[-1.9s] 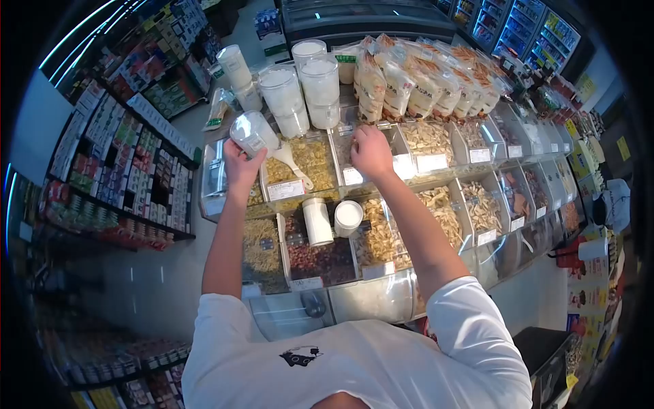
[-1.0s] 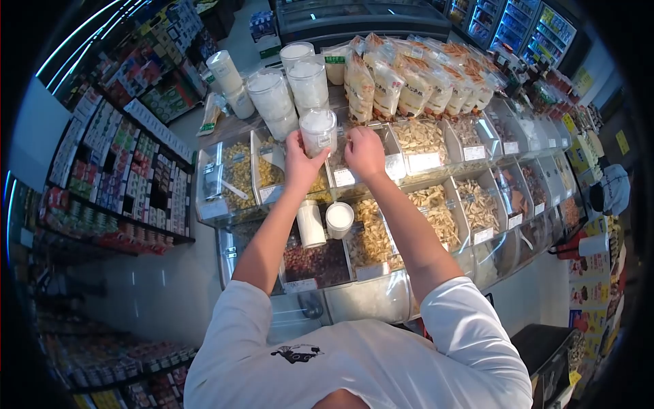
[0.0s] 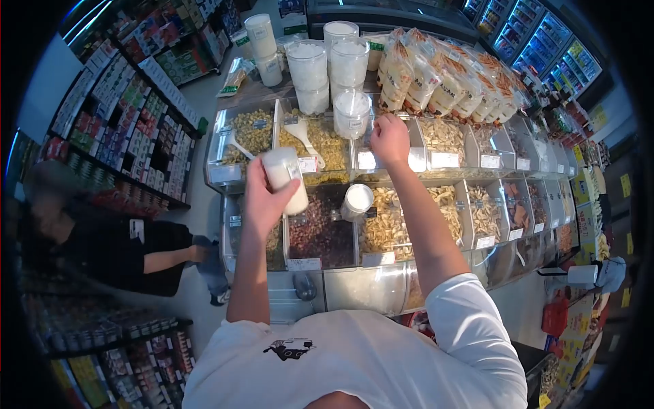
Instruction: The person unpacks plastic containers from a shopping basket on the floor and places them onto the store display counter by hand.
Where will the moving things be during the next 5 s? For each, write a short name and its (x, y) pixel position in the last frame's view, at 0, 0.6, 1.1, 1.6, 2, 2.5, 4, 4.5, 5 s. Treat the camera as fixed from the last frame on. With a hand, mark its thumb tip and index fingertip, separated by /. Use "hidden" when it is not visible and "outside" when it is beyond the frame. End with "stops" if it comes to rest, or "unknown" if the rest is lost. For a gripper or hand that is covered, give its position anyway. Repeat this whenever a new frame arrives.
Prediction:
slim jar of white powder: (286, 180) (282, 90) (287, 89) (283, 83) (279, 82) (283, 79) (279, 75) (282, 77) (285, 74)
left hand: (296, 180)/(271, 155) (293, 99)/(273, 81) (291, 147)/(283, 125) (291, 97)/(273, 87) (289, 93)/(273, 81) (295, 98)/(281, 81) (288, 95)/(276, 84) (289, 97)/(279, 83) (315, 107)/(292, 87)

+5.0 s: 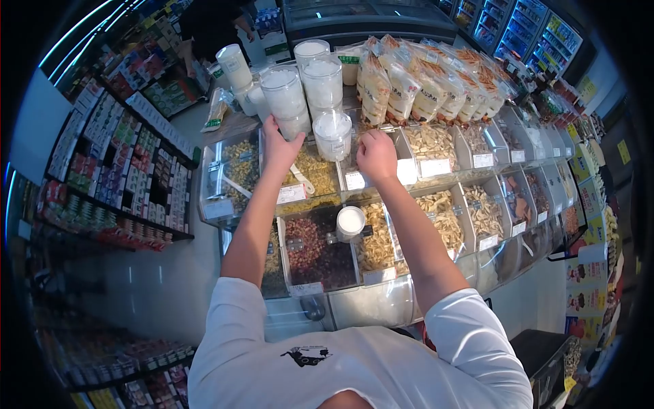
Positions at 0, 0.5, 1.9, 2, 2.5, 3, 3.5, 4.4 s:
large clear jar of white crystals: (333, 136) (333, 136) (333, 136) (333, 136) (337, 132) (234, 43) (272, 47) (279, 62)
left hand: (296, 133)/(271, 116) (305, 129)/(280, 113) (294, 101)/(258, 76) (296, 112)/(262, 87) (350, 144)/(315, 125) (241, 37)/(228, 38) (280, 44)/(270, 42) (234, 41)/(224, 33)

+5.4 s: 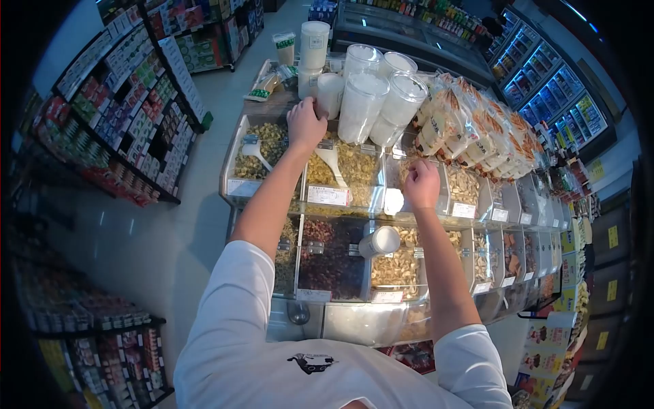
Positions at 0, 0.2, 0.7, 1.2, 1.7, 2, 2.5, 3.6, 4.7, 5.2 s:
slim jar of white powder: (380, 242) (380, 242) (380, 242) (380, 242) (380, 242) (380, 242) (380, 242) (380, 242) (380, 240) (321, 169)
left hand: (325, 115)/(315, 102) (324, 114)/(314, 102) (320, 113)/(313, 107) (321, 113)/(322, 109) (304, 92)/(279, 66) (312, 96)/(289, 70) (313, 96)/(298, 77) (322, 106)/(289, 75) (386, 263)/(389, 242) (335, 185)/(309, 138)

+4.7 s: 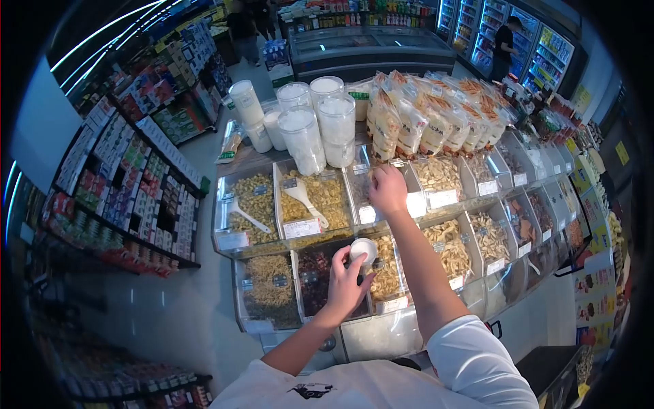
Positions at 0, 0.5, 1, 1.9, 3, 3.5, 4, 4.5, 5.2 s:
slim jar of white powder: (362, 255) (266, 212) (251, 94) (265, 99) stops
left hand: (372, 274)/(365, 255) (268, 223)/(235, 194) (253, 91)/(245, 68) (265, 95)/(255, 78) (266, 109)/(256, 72) (267, 111)/(254, 75) (275, 151)/(275, 144) (282, 154)/(276, 144) (326, 354)/(328, 349)

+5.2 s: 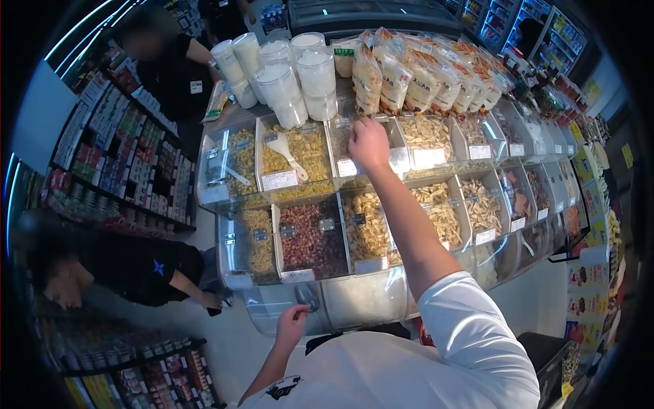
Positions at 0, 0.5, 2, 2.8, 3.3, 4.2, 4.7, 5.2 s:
left hand: (303, 313)/(306, 308) (323, 345)/(323, 337) (411, 378)/(407, 372) (412, 360)/(404, 340) (410, 347)/(407, 331) stops
right hand: (354, 134)/(357, 133) (383, 192)/(383, 176) (468, 386)/(465, 386) (440, 340)/(441, 338) (430, 330)/(431, 331) (431, 329)/(440, 331) (440, 326)/(442, 334) (441, 326)/(435, 326)

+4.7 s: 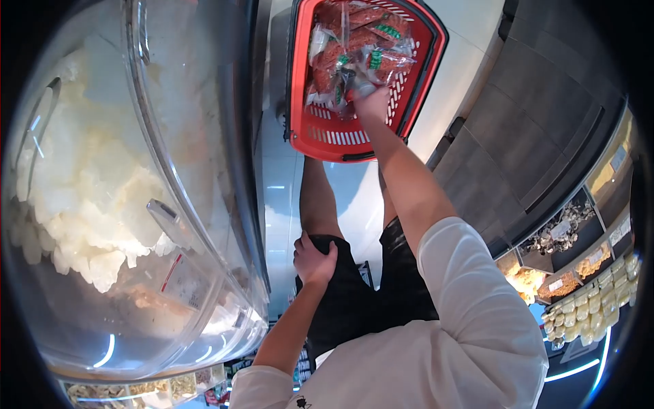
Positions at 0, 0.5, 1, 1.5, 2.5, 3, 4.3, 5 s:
slim jar of white powder: hidden (364, 96) (359, 110) (342, 229) (320, 256) (338, 244) (320, 298) (329, 294)
slim labeled jar of white powder: hidden hidden (362, 82) (362, 82) (360, 97) (345, 200) (302, 263) (311, 269)
left hand: (331, 244)/(303, 232) (325, 243)/(298, 230) (330, 242)/(302, 230) (327, 195)/(339, 199) (309, 221)/(339, 218) (313, 200)/(344, 191) (282, 274)/(321, 257) (294, 265)/(327, 250)
right hand: (355, 90)/(379, 91) (359, 80)/(355, 81) (360, 93)/(353, 93) (345, 190)/(345, 186) (358, 108)/(373, 94) (353, 220)/(363, 191) (330, 119)/(349, 99) (369, 154)/(385, 132)

